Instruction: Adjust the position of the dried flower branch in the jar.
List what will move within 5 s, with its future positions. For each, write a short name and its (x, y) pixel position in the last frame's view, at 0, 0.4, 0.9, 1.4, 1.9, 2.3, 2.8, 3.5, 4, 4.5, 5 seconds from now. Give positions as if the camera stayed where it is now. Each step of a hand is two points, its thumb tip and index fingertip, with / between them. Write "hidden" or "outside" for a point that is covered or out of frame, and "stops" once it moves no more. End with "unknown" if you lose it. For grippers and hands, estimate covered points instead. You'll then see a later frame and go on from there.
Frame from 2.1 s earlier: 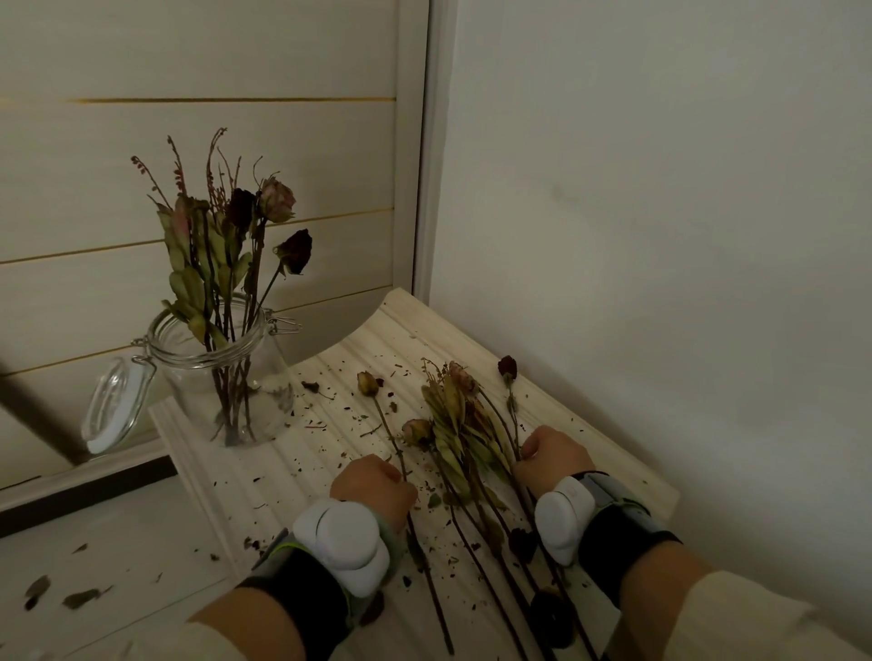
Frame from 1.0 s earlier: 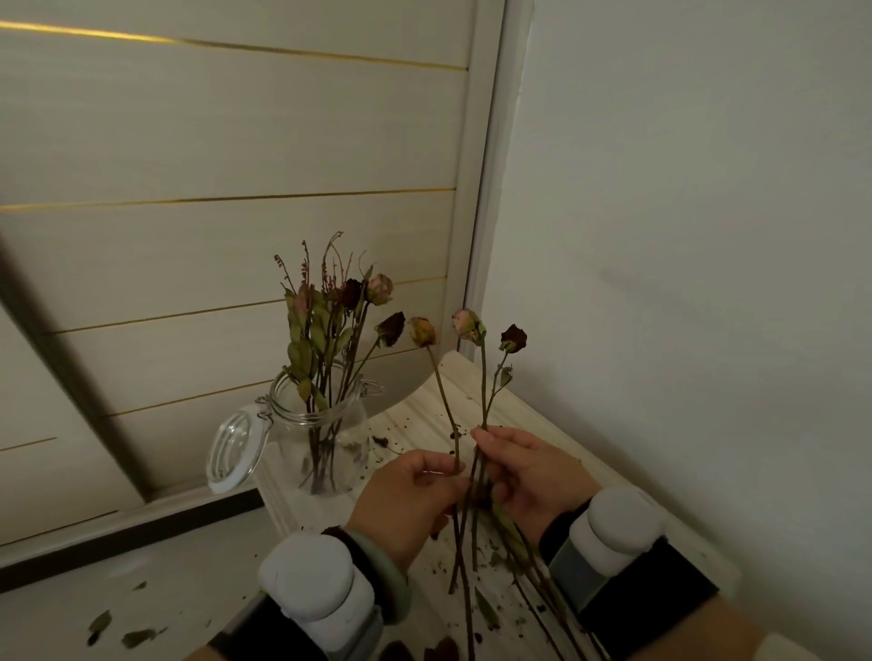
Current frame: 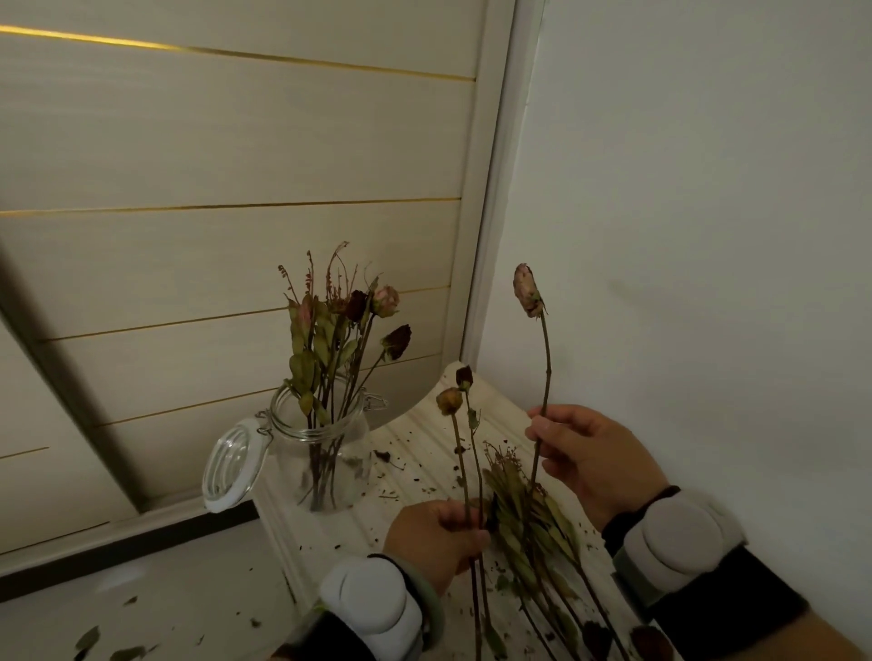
pale pink dried rose: (546, 379) (568, 380) (554, 377) (505, 321) (379, 256) (347, 294) (323, 345) (311, 357) (313, 361) (319, 372) (322, 377)
yellow dried rose: (467, 511) (487, 540) (482, 551) (482, 542) stops
small dark red dried rose: (481, 497) (496, 532) (491, 538) stops
left hand: (488, 530)/(490, 516) (515, 571)/(509, 562) (490, 549)/(477, 527) (430, 470)/(439, 450) (288, 371)/(286, 349) (310, 424)/(263, 364) (326, 432)/(285, 372) (321, 432)/(284, 374) (319, 430)/(285, 372) (318, 434)/(287, 374) (327, 437)/(282, 376)
right hand: (532, 421)/(523, 412) (552, 416)/(544, 408) (537, 412)/(531, 404) (488, 354)/(480, 352) (366, 280)/(359, 273) (325, 329)/(321, 331) (309, 372)/(321, 377) (313, 385)/(327, 404) (308, 368)/(317, 382) (313, 367)/(321, 377) (313, 366)/(328, 378)

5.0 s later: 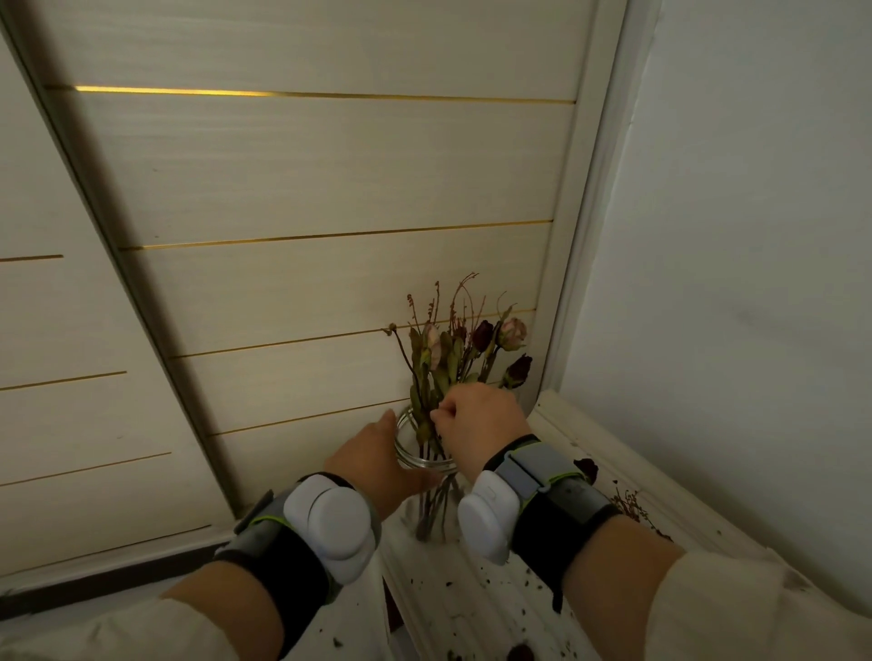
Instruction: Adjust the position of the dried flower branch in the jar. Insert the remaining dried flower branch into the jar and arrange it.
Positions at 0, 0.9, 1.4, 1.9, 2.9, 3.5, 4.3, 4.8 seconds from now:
yellow dried rose: (604, 596) (604, 596) (604, 596) (612, 631) (570, 605) (558, 581) stops
small dark red dried rose: (614, 594) (614, 594) (614, 594) (618, 615) (574, 594) (566, 568) stops
dark dried rosebud with green sepals: hidden hidden hidden hidden outside (672, 659) (681, 640) (716, 511)
large leafy dried branch with red sprigs: (724, 631) (724, 631) (724, 631) (735, 637) (724, 604) (709, 600) stops
short leafy dried sprig: hidden (656, 635) (656, 635) (639, 631) (576, 590) (586, 610) stops
left hand: (445, 470)/(395, 402) (575, 469)/(579, 489) (623, 565)/(622, 573) (648, 611)/(598, 590) (591, 604)/(583, 627) (595, 625)/(578, 646) (582, 620)/(568, 619) (587, 558)/(603, 572)
right hand: (433, 396)/(443, 407) (691, 439)/(671, 455) (766, 549)/(745, 553) (725, 590)/(720, 570) (721, 596)/(713, 581) (634, 613)/(643, 603) (646, 587)/(654, 607) (689, 469)/(696, 479)

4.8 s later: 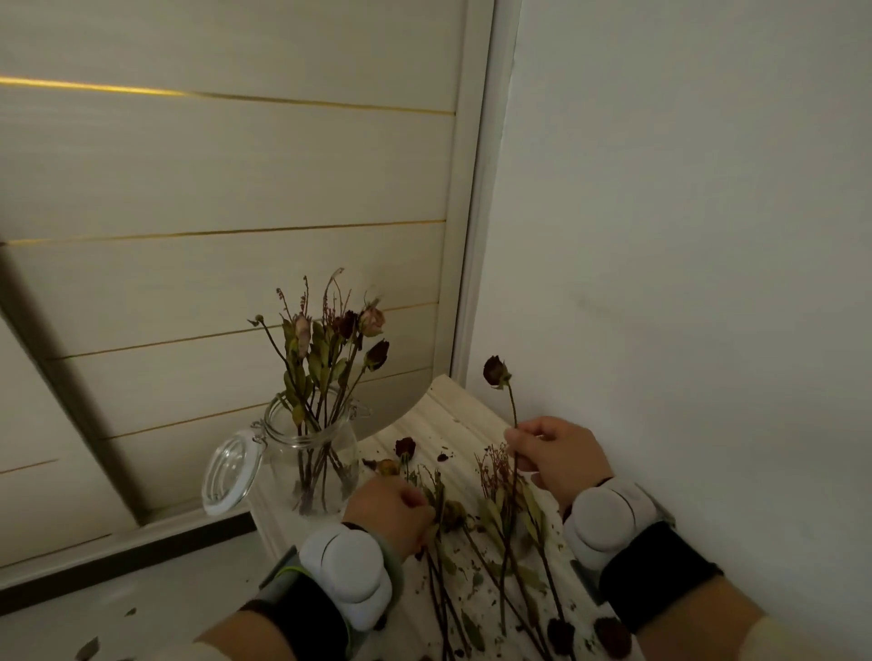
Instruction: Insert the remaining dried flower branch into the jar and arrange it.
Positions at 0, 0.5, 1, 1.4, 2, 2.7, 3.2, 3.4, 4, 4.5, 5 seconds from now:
dark dried rosebud with green sepals: (515, 457) (389, 343) (324, 317) (257, 290) (263, 355) (282, 393) (292, 386) (293, 384) (251, 399) (282, 405) (273, 407)
left hand: (428, 507)/(435, 515) (394, 357)/(393, 348) (333, 352)/(334, 353) (271, 310)/(269, 315) (271, 370)/(271, 371) (287, 401)/(284, 401) (298, 367)/(281, 381) (296, 363)/(287, 373) (262, 382)/(251, 388) (301, 407)/(282, 416) (295, 388)/(283, 397)
right hand: (504, 427)/(507, 434) (382, 308)/(388, 308) (315, 284)/(320, 283) (354, 336)/(349, 346) (370, 413)/(363, 383) (362, 414)/(357, 386) (361, 416)/(357, 385) (361, 414)/(357, 383) (360, 415)/(356, 385) (359, 417)/(355, 386) (372, 427)/(370, 389)

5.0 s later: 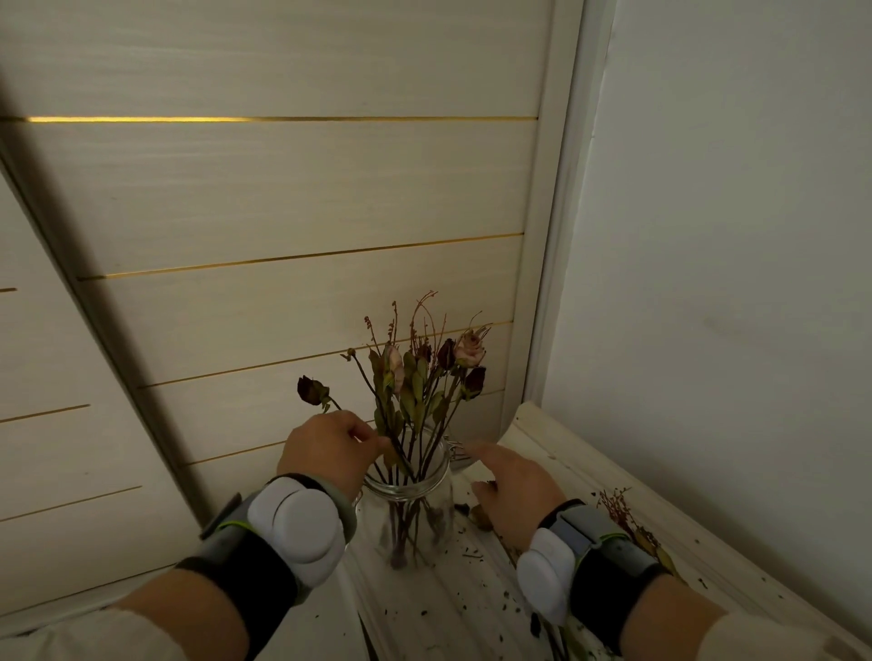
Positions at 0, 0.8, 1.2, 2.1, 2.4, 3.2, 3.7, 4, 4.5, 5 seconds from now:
large leafy dried branch with red sprigs: hidden (692, 642) (692, 642) (699, 656) (708, 639) (709, 569) (645, 461) (556, 415) (459, 360) (429, 321)
left hand: (389, 426)/(376, 437) (565, 577)/(557, 579) outside outside outside (622, 656)/(625, 637) (537, 549)/(543, 548) (474, 501)/(483, 504) (408, 474)/(389, 466) (408, 466)/(365, 445)
right hand: (473, 471)/(465, 425) (665, 548)/(650, 513) (712, 640)/(695, 616) (693, 641)/(686, 634) (714, 624)/(708, 633) (702, 568)/(704, 565) (641, 452)/(645, 452) (557, 414)/(560, 409) (463, 375)/(462, 364) (428, 328)/(428, 321)

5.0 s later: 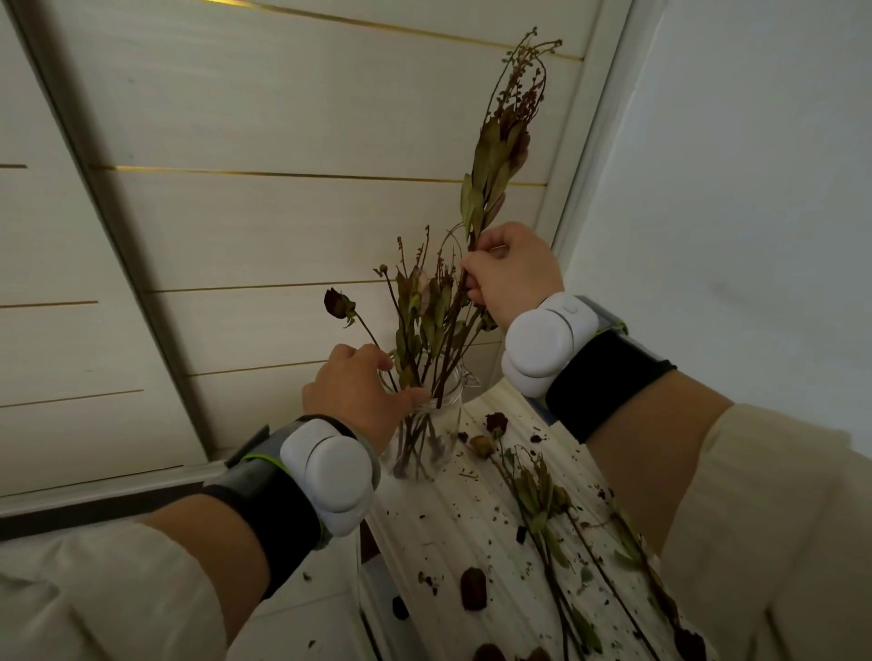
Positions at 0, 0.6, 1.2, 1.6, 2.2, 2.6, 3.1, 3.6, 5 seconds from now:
pale pink dried rose: (425, 352) (425, 352) (425, 352) (425, 352) (425, 352) (425, 352) (415, 348) (419, 355) (402, 345)
large leafy dried branch with red sprigs: (471, 245) (472, 249) (452, 284) (436, 330) (434, 339) (434, 339) (433, 332) (433, 340) (406, 321)
bouquet of dried roses and foliage: (440, 334) (440, 334) (440, 334) (440, 334) (440, 334) (450, 336) (453, 334) (461, 343) (459, 330)
left hand: (430, 384)/(387, 363) (423, 403)/(385, 370) (415, 399)/(386, 370) (414, 395)/(386, 370) (412, 384)/(385, 365) (406, 362)/(373, 343) (403, 341)/(403, 338) (406, 332)/(410, 336) (421, 326)/(416, 316)
right hand: (467, 254)/(471, 244) (466, 259)/(469, 251) (455, 288)/(457, 294) (435, 337)/(439, 342) (436, 351)/(452, 366) (438, 337)/(450, 316) (450, 319)/(450, 308) (453, 337)/(456, 337) (484, 297)/(481, 296)

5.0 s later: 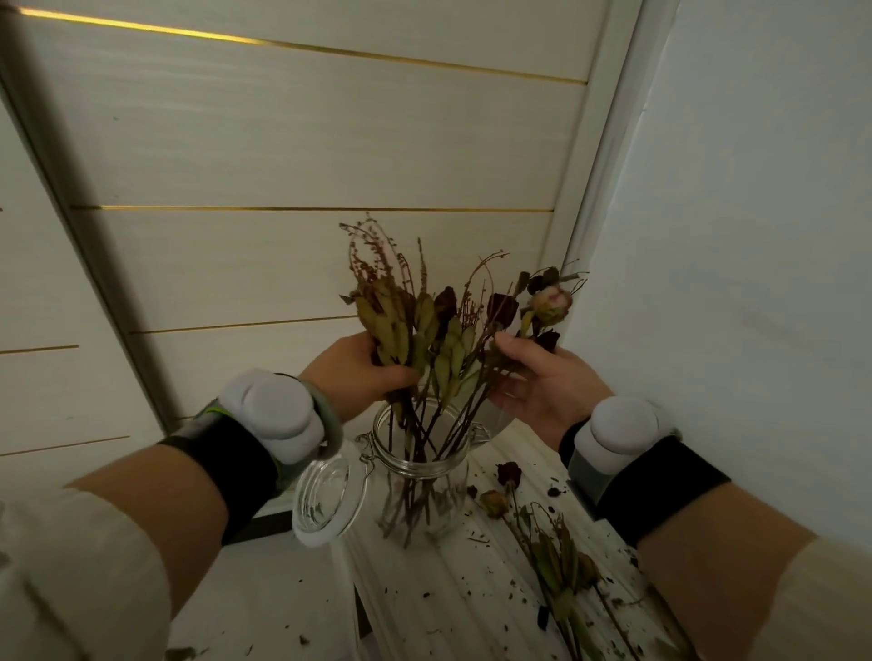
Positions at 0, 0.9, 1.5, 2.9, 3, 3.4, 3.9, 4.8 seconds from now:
pale pink dried rose: (398, 395) (388, 409) stops
large leafy dried branch with red sprigs: (402, 368) (388, 384) (395, 389) stops
slender leafy dried branch with red sprigs: hidden hidden hidden outside outside (696, 650) (698, 643) (735, 531)
left hand: (420, 371)/(415, 360) (392, 396)/(391, 380) (367, 412)/(367, 391) (623, 659)/(610, 620) outside/(613, 623) (620, 657)/(612, 626) (610, 651)/(607, 630) (557, 558)/(554, 527)
right hand: (491, 338)/(487, 335) (480, 391)/(486, 382) (520, 419)/(516, 411) (719, 605)/(707, 591) (707, 610)/(698, 588) (654, 592)/(681, 578) (647, 585)/(689, 596) (734, 477)/(722, 477)

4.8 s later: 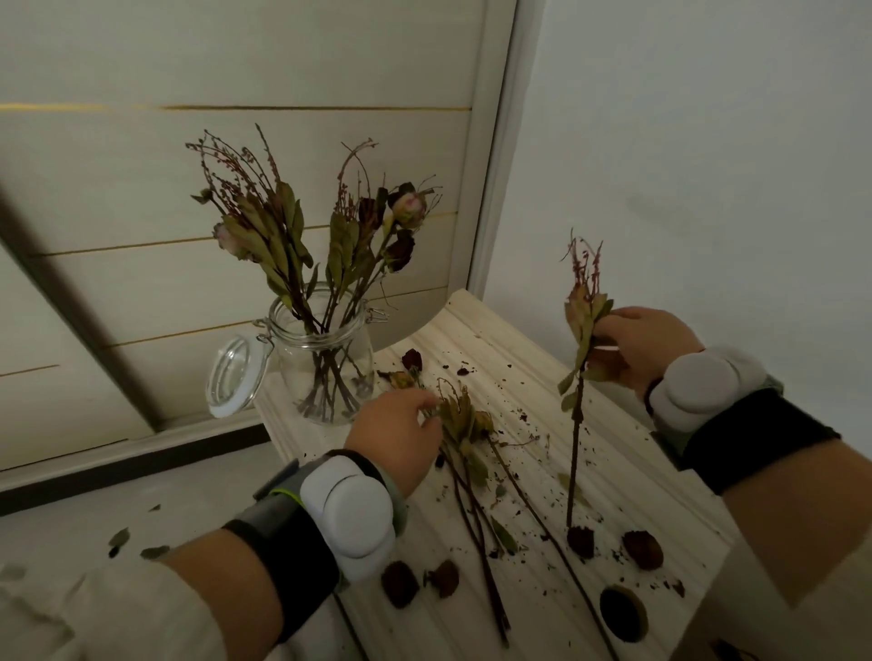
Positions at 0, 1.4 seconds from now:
slender leafy dried branch with red sprigs: (582, 371) (317, 180)
left hand: (434, 403)/(439, 385) (284, 330)/(293, 307)
right hand: (587, 331)/(581, 333) (335, 158)/(339, 147)

